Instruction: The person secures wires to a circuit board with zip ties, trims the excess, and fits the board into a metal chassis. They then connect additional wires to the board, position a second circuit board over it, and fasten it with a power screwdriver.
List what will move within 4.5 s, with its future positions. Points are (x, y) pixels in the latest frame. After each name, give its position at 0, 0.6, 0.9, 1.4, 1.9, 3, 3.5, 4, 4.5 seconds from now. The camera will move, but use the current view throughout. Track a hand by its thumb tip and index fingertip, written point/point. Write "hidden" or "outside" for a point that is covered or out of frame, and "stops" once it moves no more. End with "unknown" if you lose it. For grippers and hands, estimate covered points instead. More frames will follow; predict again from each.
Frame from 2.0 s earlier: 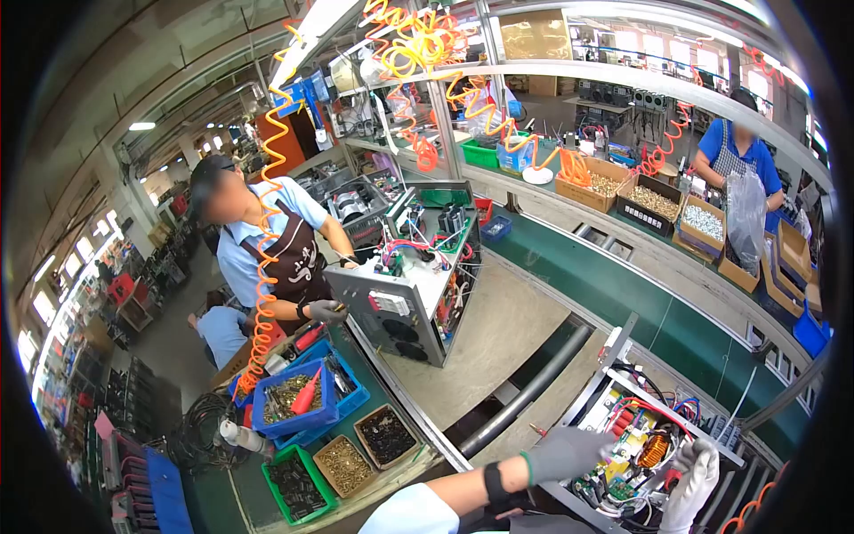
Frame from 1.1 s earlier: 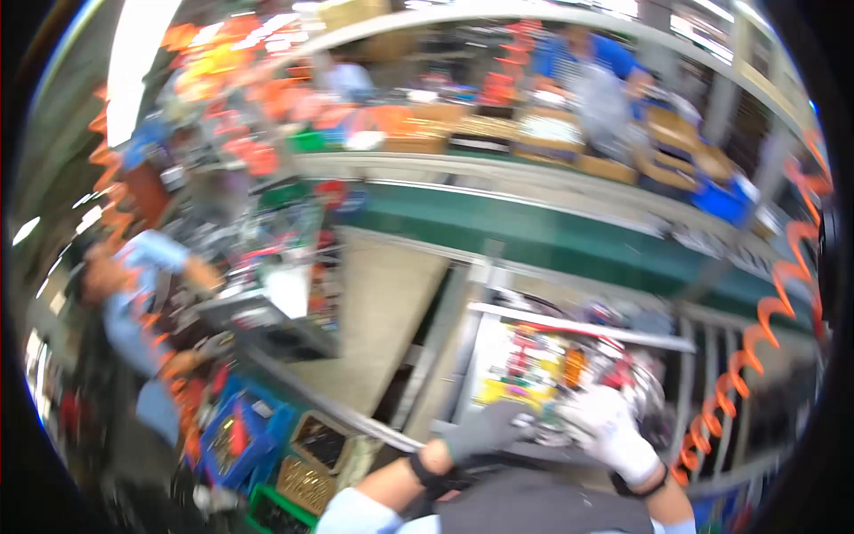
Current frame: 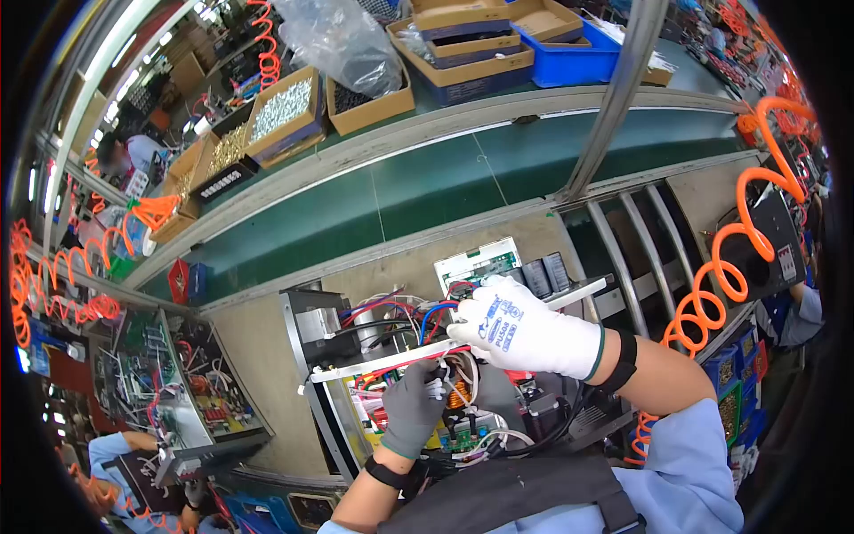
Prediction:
bunch of white zip ties: (435, 387) (438, 387) (439, 385) (434, 389) (442, 386) (418, 385) (418, 389) (409, 393) (417, 375)
left hand: (445, 384)/(433, 365) (450, 383)/(432, 367) (445, 383)/(433, 363) (446, 384)/(427, 372) (447, 392)/(432, 382) (434, 381)/(418, 374) (436, 382)/(424, 376) (426, 393)/(433, 370) (434, 363)/(439, 386)
right hand: (474, 347)/(460, 333) (427, 344)/(429, 339) (432, 346)/(435, 343) (444, 354)/(446, 353) (456, 354)/(458, 345) (451, 351)/(445, 348) (442, 371)/(440, 370) (459, 400)/(453, 364) (453, 378)/(458, 368)

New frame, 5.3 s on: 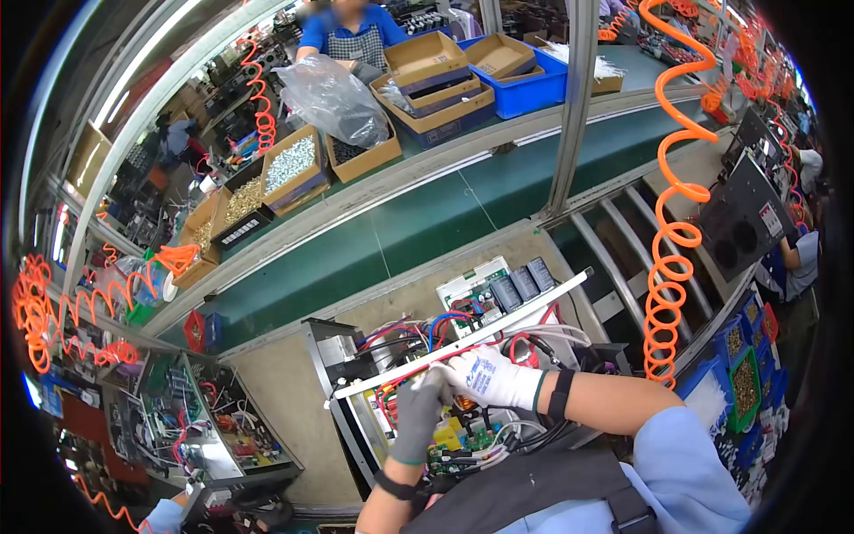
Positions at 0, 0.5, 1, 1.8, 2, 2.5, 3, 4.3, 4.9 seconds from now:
bunch of white zip ties: (419, 382) (438, 394) (442, 383) (454, 426) (405, 403) (427, 406) hidden (410, 426) (417, 434)
left hand: (440, 380)/(451, 394) (443, 397)/(437, 362) (448, 396)/(441, 367) (447, 439)/(447, 405) (402, 415)/(394, 385) (415, 411)/(415, 374) (499, 507)/(505, 495) (415, 428)/(412, 421) (419, 435)/(422, 422)
right hand: (455, 385)/(442, 370) (455, 381)/(449, 367) (453, 402)/(460, 395) (524, 355)/(516, 338) (493, 368)/(481, 351) (494, 369)/(482, 343) (496, 514)/(493, 503) (501, 453)/(493, 442) (475, 429)/(453, 412)

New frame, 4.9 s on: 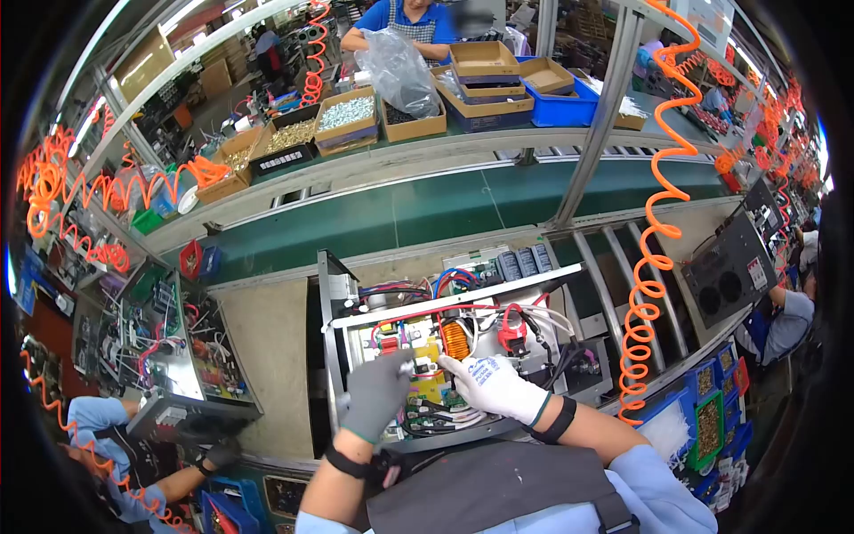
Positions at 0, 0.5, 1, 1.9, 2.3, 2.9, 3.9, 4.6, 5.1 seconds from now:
bunch of white zip ties: (407, 370) (438, 363) (434, 361) (431, 366) (433, 366) hidden (554, 422) (549, 359) (557, 359)
white zip tie: hidden hidden hidden hidden hidden hidden (577, 414) (578, 388) (578, 373)
left hand: (410, 370)/(414, 359) (442, 371)/(437, 368) (444, 370)/(442, 365) (450, 373)/(447, 378) (454, 375)/(451, 376) (453, 397)/(447, 380) (568, 422)/(568, 414) (552, 368)/(551, 361) (571, 372)/(563, 372)
right hand: (461, 379)/(444, 359) (466, 387)/(464, 369) (467, 380)/(469, 371) (466, 379)/(468, 370) (460, 380)/(458, 371) (448, 363)/(443, 358) (589, 408)/(584, 396) (571, 375)/(574, 368) (587, 380)/(583, 375)

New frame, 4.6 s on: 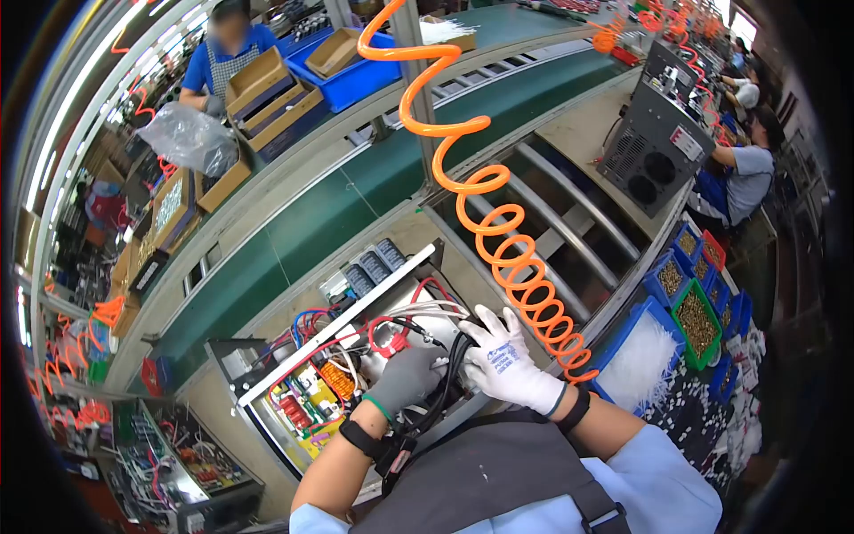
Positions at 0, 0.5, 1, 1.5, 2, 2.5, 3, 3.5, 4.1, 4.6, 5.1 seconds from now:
bunch of white zip ties: (439, 362) (436, 367) (439, 366) (437, 365) (443, 364) (398, 434) (448, 442) (440, 408) (458, 390) (456, 390) (440, 387)
white zip tie: (472, 392) (471, 370) (466, 370) (466, 371) (459, 366) (452, 360) (488, 384) (477, 379) hidden hidden hidden
left hand: (444, 371)/(445, 360) (456, 378)/(452, 377) (460, 374)/(452, 373) (458, 375)/(450, 374) (464, 375)/(456, 368) (404, 429)/(400, 419) (450, 439)/(440, 415) (451, 406)/(439, 401) (465, 393)/(452, 395) (455, 393)/(447, 390) (442, 381)/(435, 384)
right hand: (471, 370)/(473, 360) (488, 372)/(483, 367) (473, 375)/(480, 370) (474, 379)/(478, 373) (475, 378)/(476, 373) (465, 351)/(450, 340) (475, 369)/(464, 364) (476, 372)/(460, 366) (462, 379)/(457, 368) (453, 411)/(457, 407) (489, 300)/(479, 292)

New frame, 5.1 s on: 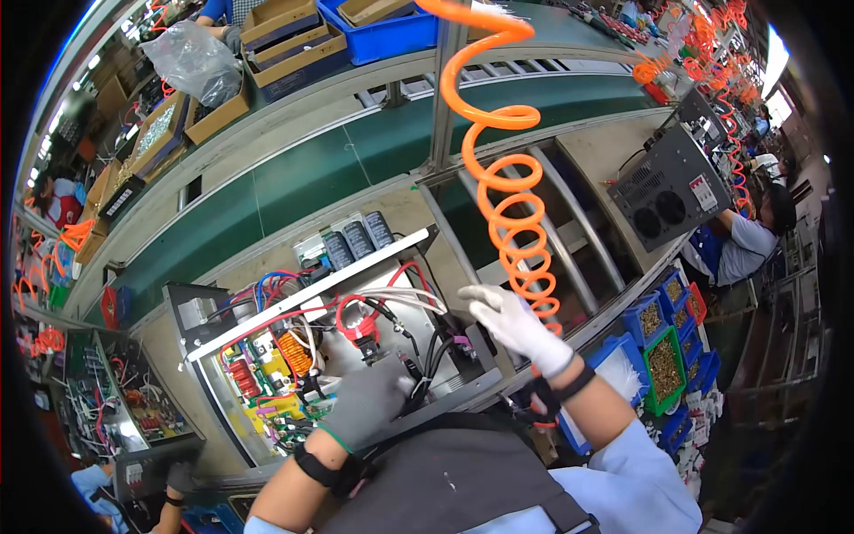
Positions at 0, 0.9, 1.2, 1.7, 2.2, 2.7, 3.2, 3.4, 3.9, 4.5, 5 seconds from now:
bunch of white zip ties: (404, 386) (443, 325) (444, 331) (432, 323) (431, 320) (442, 317) (452, 314) (452, 321) (452, 314) (431, 317) (421, 380)
left hand: (408, 380)/(399, 381) (442, 333)/(435, 336) (450, 334)/(438, 333) (440, 329)/(440, 328) (434, 321)/(430, 322) (426, 333)/(423, 323) (430, 324)/(429, 322) (429, 330)/(429, 326) (430, 325)/(429, 316) (430, 324)/(417, 314) (423, 387)/(428, 367)
right hand: (475, 305)/(465, 293) (458, 319)/(439, 314) (450, 323)/(436, 317) (455, 326)/(445, 326) (448, 294)/(436, 292) (455, 323)/(447, 322) (457, 320)/(451, 323) (458, 318)/(450, 322) (443, 309)/(442, 314) (470, 267)/(458, 257) (440, 376)/(426, 363)

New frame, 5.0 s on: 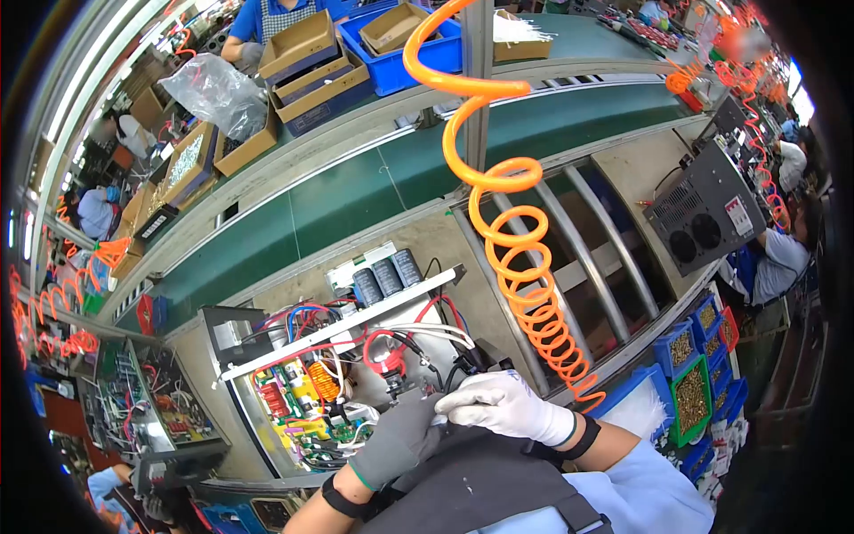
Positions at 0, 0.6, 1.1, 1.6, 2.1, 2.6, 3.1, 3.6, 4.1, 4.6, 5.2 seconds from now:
bunch of white zip ties: (439, 418) (456, 365) (461, 362) (457, 363) (454, 364) (450, 365) (452, 366) (442, 369) (439, 346) stops
white zip tie: hidden (496, 354) (511, 324) (504, 332) (506, 340) (494, 347) (483, 348) (472, 348) (461, 349) stops
left hand: (440, 424)/(447, 406) (468, 372)/(474, 357) (464, 365)/(459, 354) (480, 374)/(456, 363) (476, 372)/(454, 364) (468, 381)/(455, 361) (469, 377)/(462, 351) (440, 377)/(438, 367) (457, 357)/(451, 342) stops
right hand: (453, 421)/(442, 407) (518, 335)/(500, 343) (538, 307)/(524, 311) (533, 315)/(518, 317) (538, 322)/(521, 323) (521, 323)/(506, 330) (486, 347)/(484, 338) (479, 355)/(482, 361) (466, 353)/(464, 358) (470, 350)/(464, 351) (468, 353)/(468, 351)

